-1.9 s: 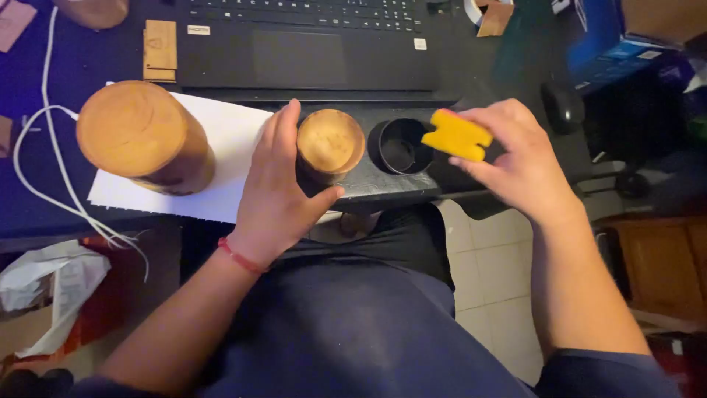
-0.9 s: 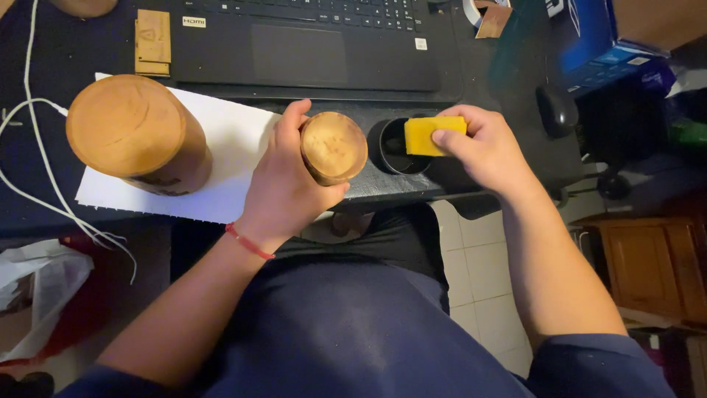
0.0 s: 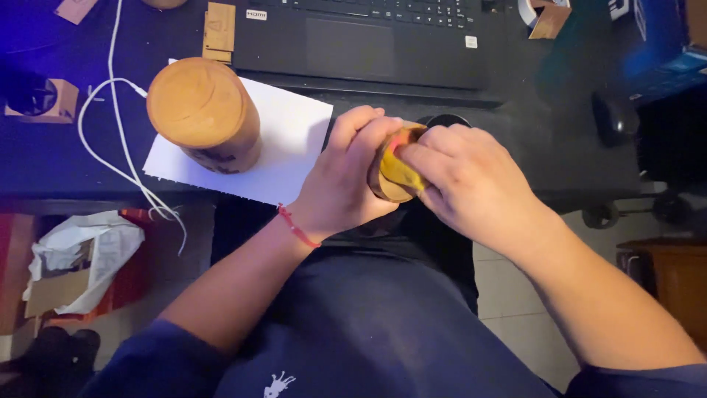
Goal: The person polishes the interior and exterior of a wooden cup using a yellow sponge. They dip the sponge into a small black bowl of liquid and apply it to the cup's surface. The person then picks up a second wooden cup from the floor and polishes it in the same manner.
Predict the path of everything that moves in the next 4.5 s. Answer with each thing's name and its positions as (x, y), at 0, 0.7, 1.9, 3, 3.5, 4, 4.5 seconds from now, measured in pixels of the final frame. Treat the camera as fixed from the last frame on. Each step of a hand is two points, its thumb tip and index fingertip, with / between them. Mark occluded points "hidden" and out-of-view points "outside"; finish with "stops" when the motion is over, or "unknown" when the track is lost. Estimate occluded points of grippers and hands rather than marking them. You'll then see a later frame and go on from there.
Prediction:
engraved wooden cup: (393, 161) (410, 160) (428, 160) (424, 163) (434, 185) (399, 158) (438, 180)
yellow sponge: (402, 164) (407, 185) (431, 163) (515, 162) (454, 197) (479, 162) (408, 195)
left hand: (409, 175)/(397, 124) (416, 180)/(405, 128) (423, 158)/(448, 124) (416, 184)/(435, 119) (405, 230)/(424, 112) (351, 117)/(422, 120) (386, 171)/(431, 123)
right hand: (418, 176)/(407, 160) (389, 195)/(386, 183) (431, 178)/(431, 171) (517, 169)/(509, 146) (437, 206)/(448, 174) (470, 189)/(490, 162) (404, 211)/(417, 223)

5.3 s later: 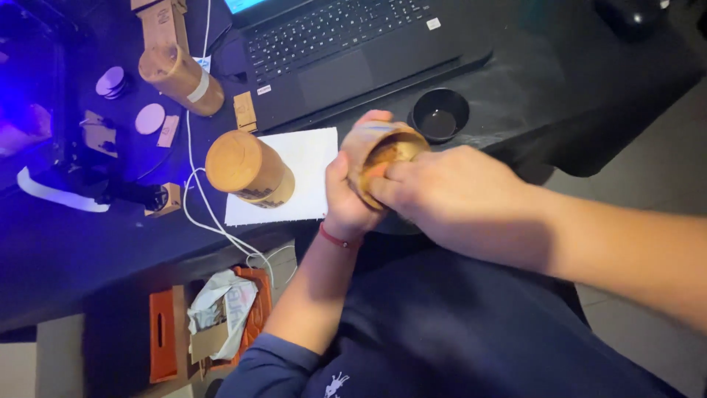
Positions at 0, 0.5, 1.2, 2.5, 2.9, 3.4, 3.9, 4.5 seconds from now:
engraved wooden cup: (382, 161) (392, 181) (417, 190) (416, 194) (395, 194) (402, 195) (392, 187) (379, 195)
yellow sponge: (379, 177) (385, 194) (425, 197) (450, 228) (488, 196) (454, 195) (425, 195) (470, 91)
left hand: (344, 155)/(384, 118) (351, 177)/(394, 135) (389, 182)/(422, 143) (423, 225)/(399, 135) (343, 206)/(395, 121) (385, 212)/(399, 138) (354, 198)/(391, 129) (342, 194)/(386, 171)
right hand: (391, 211)/(380, 205) (398, 232)/(397, 226) (453, 218)/(442, 211) (414, 224)/(449, 248) (498, 194)/(473, 166) (424, 209)/(430, 205) (432, 201)/(410, 176) (486, 106)/(465, 78)

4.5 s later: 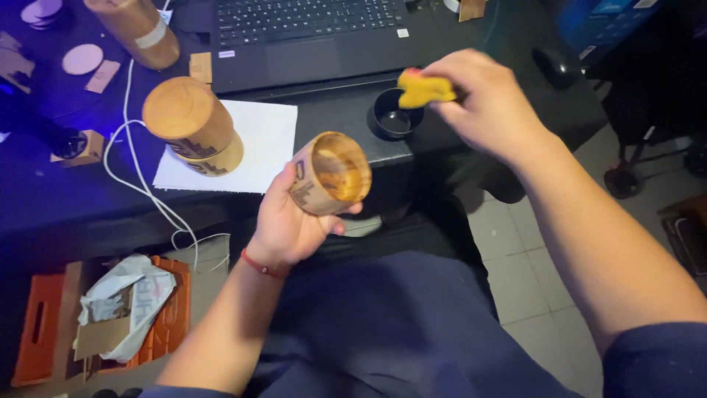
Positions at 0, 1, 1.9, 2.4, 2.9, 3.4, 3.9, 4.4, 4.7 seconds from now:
engraved wooden cup: (329, 174) (326, 174) (359, 149) (354, 157) (353, 158) (356, 153) (378, 141) (338, 141) (343, 145)
yellow sponge: (425, 90) (409, 88) (364, 140) (388, 168) (382, 180) (389, 125) (404, 171) (378, 129) (352, 144)
left hand: (292, 164)/(339, 152) (281, 163)/(339, 160) (332, 127)/(374, 147) (343, 151)/(370, 158) (338, 167)/(349, 110) (330, 126)/(368, 153) (364, 177)/(353, 103) (294, 124)/(351, 127) (315, 135)/(358, 122)
right hand: (437, 106)/(423, 76) (415, 88)/(404, 74) (384, 148)/(372, 142) (379, 176)/(370, 164) (368, 193)/(360, 177) (412, 144)/(388, 138) (384, 167)/(386, 153) (409, 147)/(380, 140) (372, 147)/(355, 143)

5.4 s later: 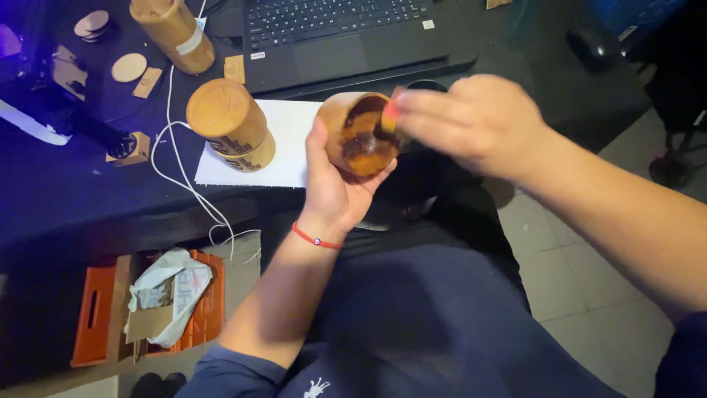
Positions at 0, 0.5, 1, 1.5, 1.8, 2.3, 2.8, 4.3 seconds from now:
engraved wooden cup: (359, 134) (369, 144) (371, 153) (360, 164) (362, 170) (381, 183) (361, 156) (402, 239)
yellow sponge: (393, 115) (393, 135) (428, 160) (438, 155) (451, 155) (435, 197) (475, 162) (417, 209)
left hand: (317, 122)/(368, 115) (353, 147)/(390, 117) (388, 202)/(348, 108) (399, 225)/(319, 144) (398, 245)/(335, 141) (387, 193)/(346, 163) (396, 195)/(323, 126) (380, 288)/(420, 191)
right hand: (432, 127)/(400, 116) (398, 148)/(387, 138) (417, 150)/(405, 135) (446, 147)/(440, 128) (463, 153)/(464, 125) (430, 212)/(429, 184) (474, 174)/(470, 144) (408, 211)/(387, 207)

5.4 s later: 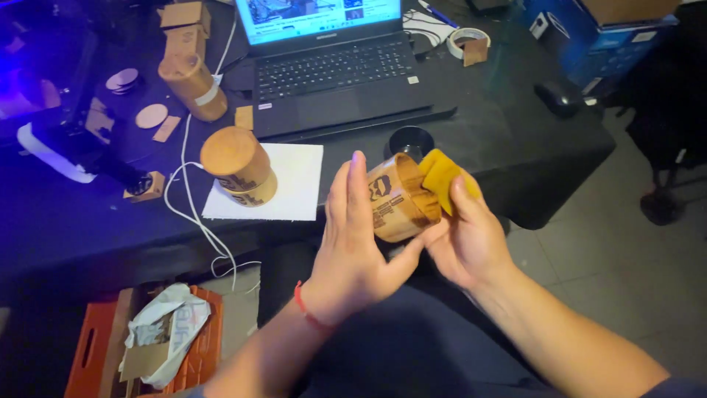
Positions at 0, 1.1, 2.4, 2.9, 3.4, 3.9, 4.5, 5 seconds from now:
engraved wooden cup: (400, 199) (386, 216) (390, 211) (376, 197) (377, 211) (376, 210) (375, 216) (381, 218)
yellow sponge: (446, 180) (445, 226) (459, 181) (394, 206) (401, 239) (417, 241) (427, 225) (439, 214)
left hand: (429, 243)/(354, 161) (404, 252)/(369, 193) (406, 248)/(369, 187) (401, 223)/(355, 190) (396, 257)/(347, 192) (372, 254)/(350, 182) (371, 263)/(348, 183) (388, 264)/(350, 191)
right hand: (455, 179)/(438, 163) (427, 243)/(430, 209) (441, 198)/(447, 156) (404, 240)/(387, 220) (397, 271)/(395, 265) (426, 267)/(422, 260) (429, 249)/(429, 241) (442, 228)/(438, 201)

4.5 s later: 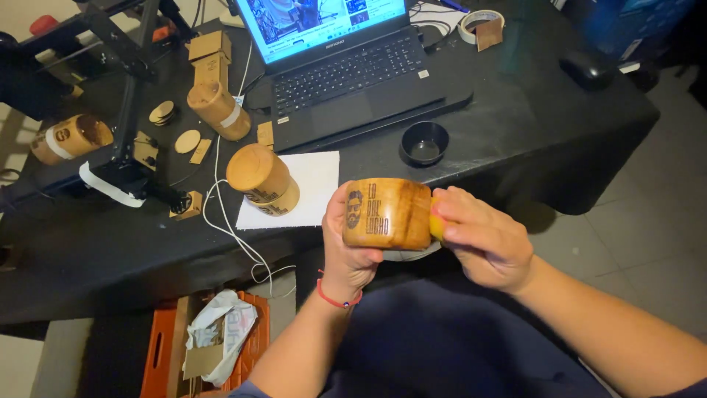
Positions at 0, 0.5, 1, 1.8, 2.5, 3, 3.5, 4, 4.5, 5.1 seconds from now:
engraved wooden cup: (387, 213) (391, 215) (413, 216) (408, 210) (415, 227) (415, 223) (414, 213) (410, 200) (399, 222) (403, 225)
yellow sponge: (437, 219) (446, 207) (423, 173) (471, 225) (460, 209) (451, 208) (452, 245) (475, 192) (444, 196) (419, 248)
left hand: (383, 260)/(360, 184) (402, 260)/(360, 191) (427, 246)/(391, 173) (418, 248)/(382, 178) (418, 259)/(394, 191) (413, 255)/(394, 189) (423, 259)/(398, 184) (427, 242)/(346, 176) (391, 270)/(331, 174) (404, 257)/(354, 187)
right hand: (442, 243)/(439, 235) (450, 221)/(445, 194) (441, 197)/(433, 176) (460, 237)/(465, 217) (452, 213)/(452, 204) (449, 219)/(441, 214) (451, 258)/(454, 260) (467, 199)/(468, 179) (457, 216)/(444, 210) (424, 264)/(415, 264)

